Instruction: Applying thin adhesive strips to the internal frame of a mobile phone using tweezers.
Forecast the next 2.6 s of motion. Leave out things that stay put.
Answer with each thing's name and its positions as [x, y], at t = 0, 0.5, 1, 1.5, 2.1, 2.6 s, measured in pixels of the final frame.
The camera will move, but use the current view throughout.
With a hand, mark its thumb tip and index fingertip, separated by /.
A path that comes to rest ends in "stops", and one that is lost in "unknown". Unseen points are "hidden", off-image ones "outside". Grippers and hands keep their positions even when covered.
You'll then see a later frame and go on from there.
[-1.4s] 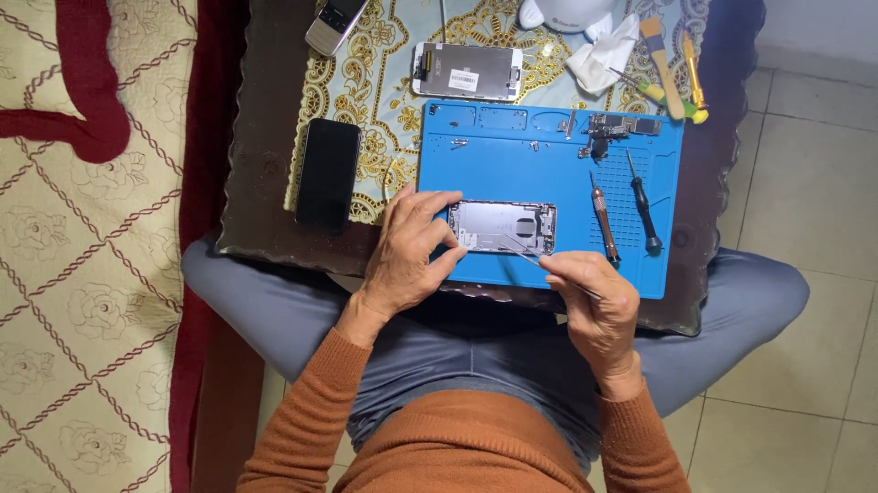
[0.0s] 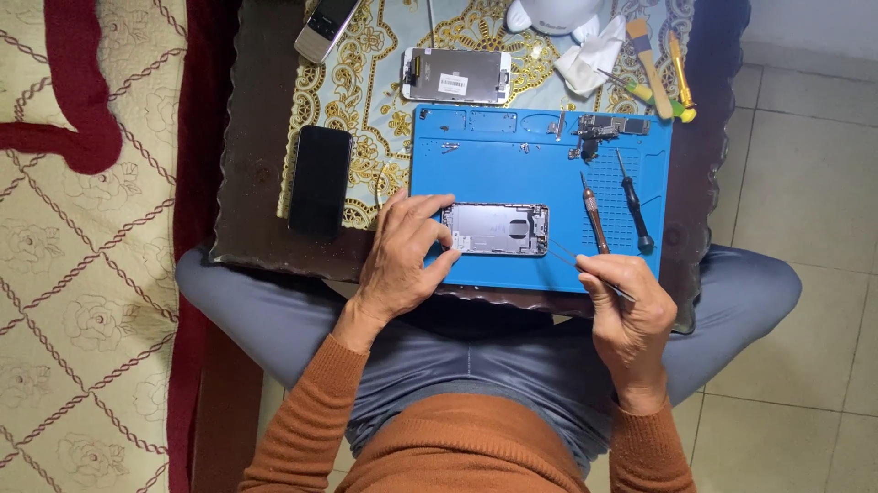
metal tweezers: [583, 263] [584, 262] [583, 262] [589, 257] [573, 234] [585, 226]
left hand: [460, 250]/[445, 245] [461, 249]/[445, 245] [461, 250]/[446, 244] [456, 245]/[448, 224] [410, 228]/[423, 213] [435, 225]/[433, 214]
right hand: [584, 268]/[577, 260] [581, 268]/[576, 260] [583, 268]/[578, 260] [594, 266]/[581, 250] [567, 259]/[560, 238] [576, 260]/[573, 235]

